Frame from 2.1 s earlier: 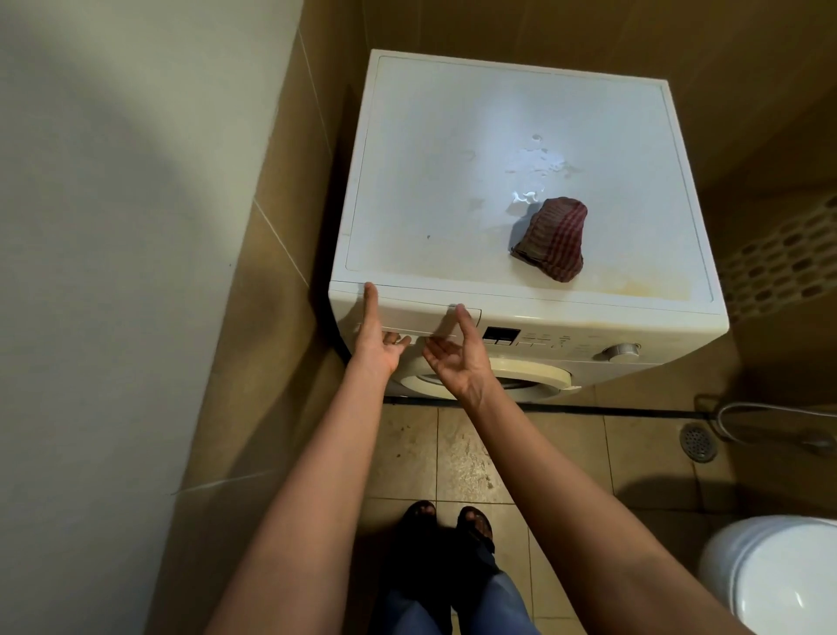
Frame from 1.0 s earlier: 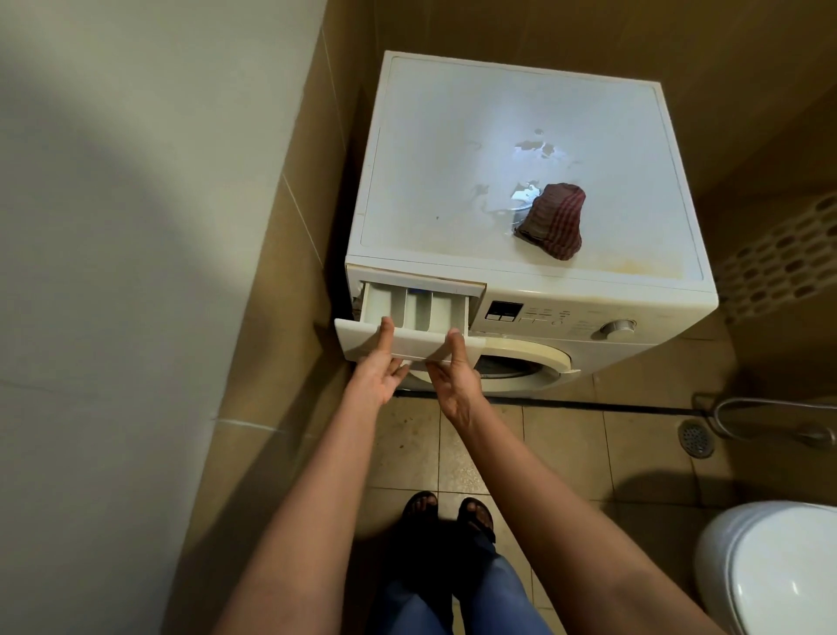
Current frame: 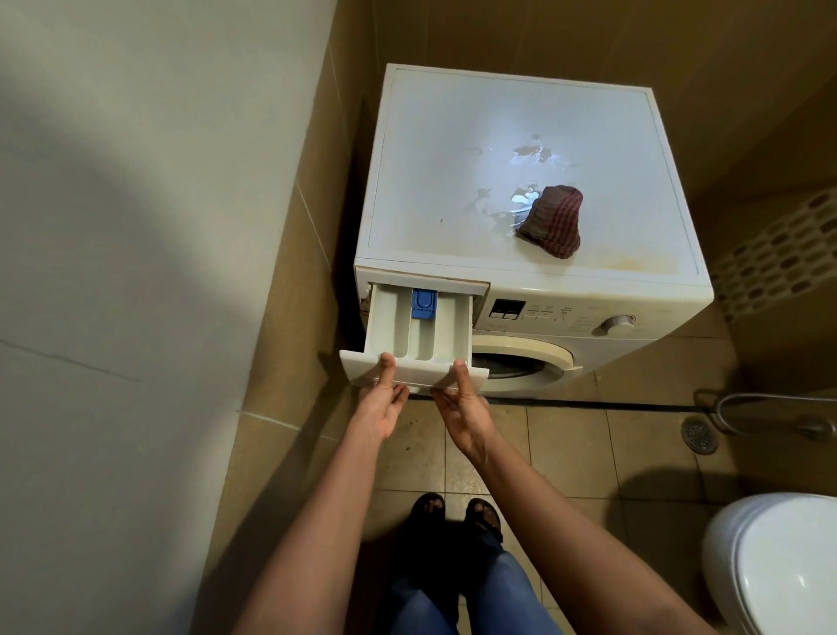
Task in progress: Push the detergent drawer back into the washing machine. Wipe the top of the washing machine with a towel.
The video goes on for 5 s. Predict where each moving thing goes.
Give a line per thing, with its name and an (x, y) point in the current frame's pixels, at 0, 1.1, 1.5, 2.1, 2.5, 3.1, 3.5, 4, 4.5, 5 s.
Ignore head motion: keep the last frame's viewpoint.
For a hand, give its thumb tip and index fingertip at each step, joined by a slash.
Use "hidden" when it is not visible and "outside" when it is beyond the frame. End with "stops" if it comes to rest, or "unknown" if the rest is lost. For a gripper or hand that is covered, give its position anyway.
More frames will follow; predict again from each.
white detergent drawer: (416, 350) (422, 290) (420, 290) (492, 276) stops
red checked cloth: (552, 221) (552, 221) (552, 221) (552, 221) (552, 217) (580, 171) (604, 163) (668, 178) (652, 178) (639, 195)
left hand: (390, 358)/(388, 374) (383, 270)/(391, 295) (388, 269)/(392, 291) (482, 246)/(466, 258) (532, 214)/(530, 222) (558, 126)/(579, 167) (614, 120)/(630, 137) (666, 81)/(660, 113) (659, 101)/(656, 117) (625, 140)/(598, 138)
right hand: (454, 366)/(445, 376) (455, 285)/(452, 304) (454, 283)/(457, 304) (514, 264)/(509, 266) (567, 209)/(580, 220) (613, 155)/(600, 146) (628, 140)/(652, 117) (740, 154)/(727, 137) (721, 167)/(717, 162) (711, 186)/(704, 164)

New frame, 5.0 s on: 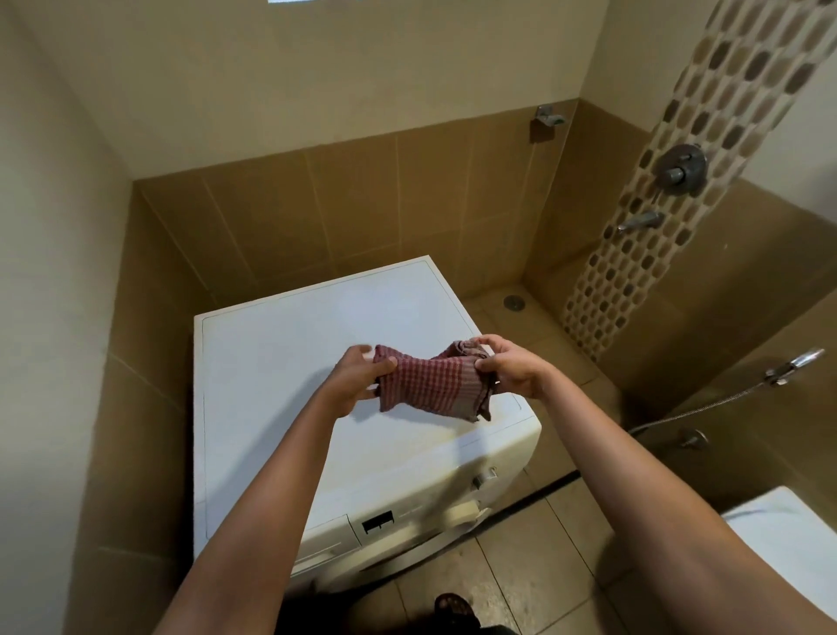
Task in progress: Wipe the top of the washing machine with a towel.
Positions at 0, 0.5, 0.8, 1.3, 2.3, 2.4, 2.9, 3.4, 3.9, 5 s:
red checked cloth: (437, 381) (457, 385) (497, 403) (725, 500) hidden hidden hidden hidden hidden hidden
left hand: (396, 363)/(381, 355) (421, 389)/(413, 361) (458, 394)/(453, 379) (688, 446)/(702, 456) unknown
right hand: (478, 369)/(467, 349) (506, 373)/(489, 363) (547, 408)/(532, 388) (814, 528)/(807, 526) unknown

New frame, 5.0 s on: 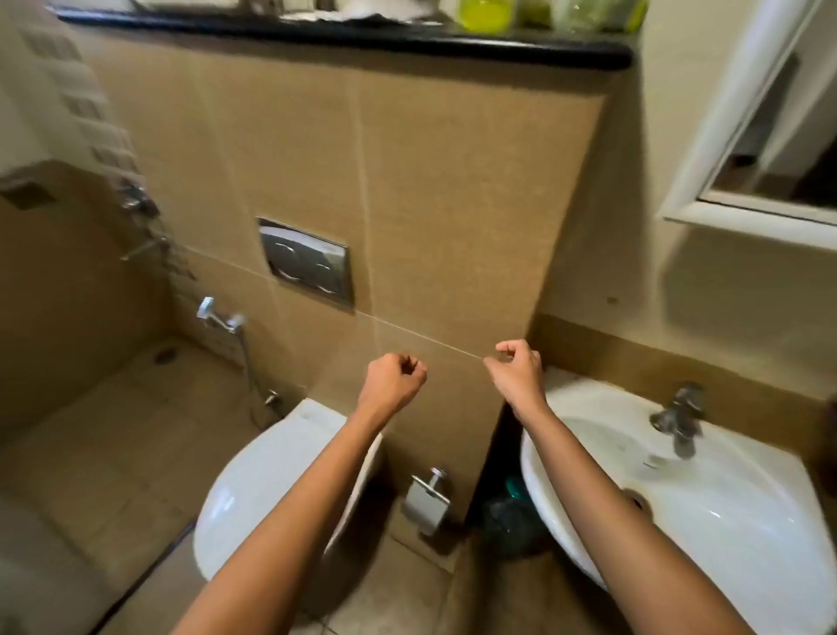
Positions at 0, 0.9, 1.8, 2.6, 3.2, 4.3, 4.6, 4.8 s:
left hand: (421, 365)/(416, 376) (198, 48)/(203, 51) (163, 18)/(168, 22) (82, 96)/(95, 104) outside outside outside outside
right hand: (490, 359)/(495, 347) outside (242, 10)/(248, 5) outside outside outside outside outside

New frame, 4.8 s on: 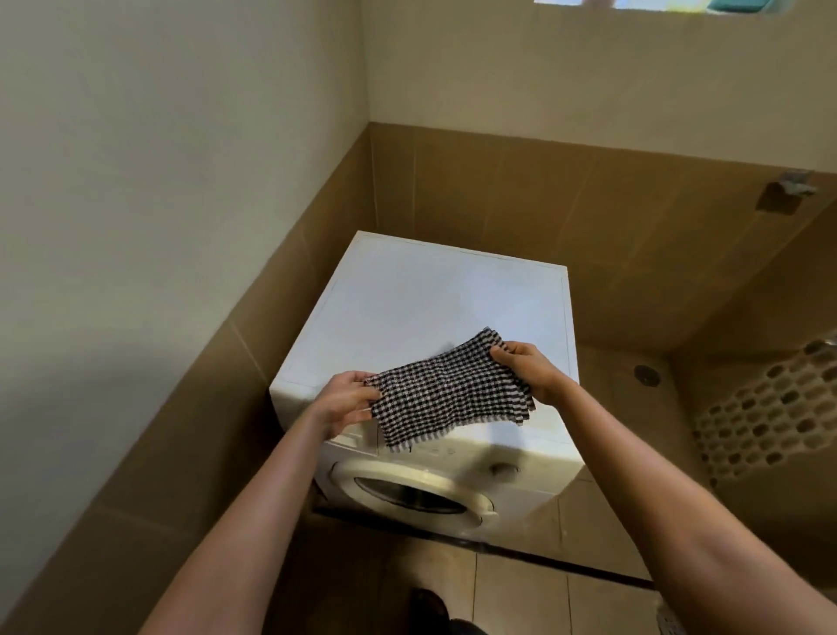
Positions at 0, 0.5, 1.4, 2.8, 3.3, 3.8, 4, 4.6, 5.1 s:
black-and-white checked towel: (449, 391) (429, 378) (420, 378) (348, 367) (467, 343) (369, 380) (368, 347) (529, 368) (389, 343)
left hand: (380, 398)/(380, 384) (348, 351)/(346, 350) (327, 346)/(327, 342) (317, 334)/(315, 332) (329, 331)/(324, 330) (328, 330)/(325, 329) (330, 328)/(323, 328) (351, 308)/(344, 310) (347, 292)/(341, 298)
right hand: (493, 351)/(485, 362) (446, 344)/(464, 333) (382, 360)/(416, 354) (310, 360)/(311, 335) (438, 324)/(450, 311) (333, 362)/(345, 338) (339, 330)/(341, 314) (501, 345)/(534, 339) (358, 327)/(363, 308)

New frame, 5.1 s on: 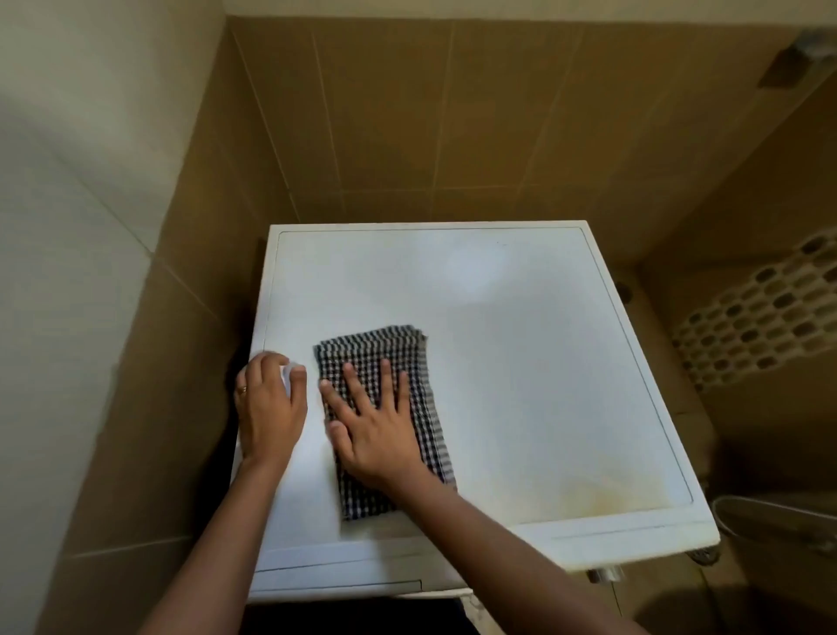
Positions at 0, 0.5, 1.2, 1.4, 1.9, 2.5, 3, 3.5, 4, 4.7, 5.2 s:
black-and-white checked towel: (383, 416) (528, 292) (336, 328) (324, 282) (552, 263) (336, 393) (327, 512) (586, 497) (607, 583) (359, 539) (674, 532)
left hand: (294, 365)/(285, 369) (316, 345)/(296, 344) (290, 338)/(278, 328) (294, 337)/(276, 325) (308, 339)/(288, 327) (249, 399)/(239, 388) (288, 491)/(272, 463) (337, 504)/(318, 476) (339, 509)/(320, 480) (298, 539)/(286, 515) (347, 578)/(335, 525)
right hand: (332, 422)/(328, 381) (498, 278)/(507, 255) (295, 334)/(289, 300) (287, 284)/(283, 256) (526, 247)/(550, 231) (287, 393)/(305, 347) (279, 570)/(269, 505) (544, 489)/(546, 438) (576, 562)/(605, 535) (351, 594)/(317, 580) (627, 549)/(648, 500)

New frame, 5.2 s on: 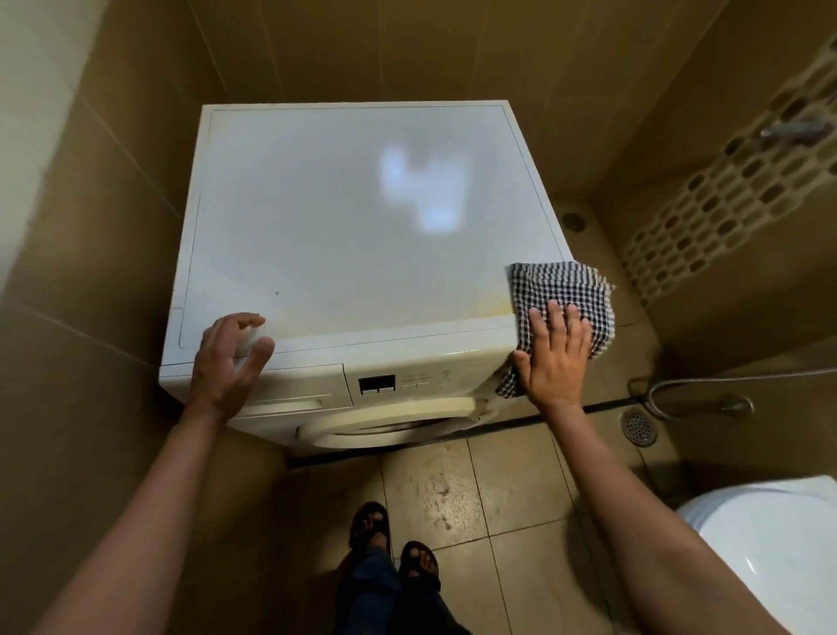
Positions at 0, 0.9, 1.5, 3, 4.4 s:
black-and-white checked towel: (558, 318) (245, 355) (495, 325) (461, 279) (392, 145)
left hand: (270, 337)/(266, 321) (160, 307)/(180, 315) (315, 302)/(314, 309) (250, 281)/(246, 275) (212, 220)/(203, 216)
right hand: (520, 336)/(542, 301) (236, 416)/(193, 401) (467, 362)/(475, 320) (424, 268)/(450, 242) (351, 144)/(368, 120)

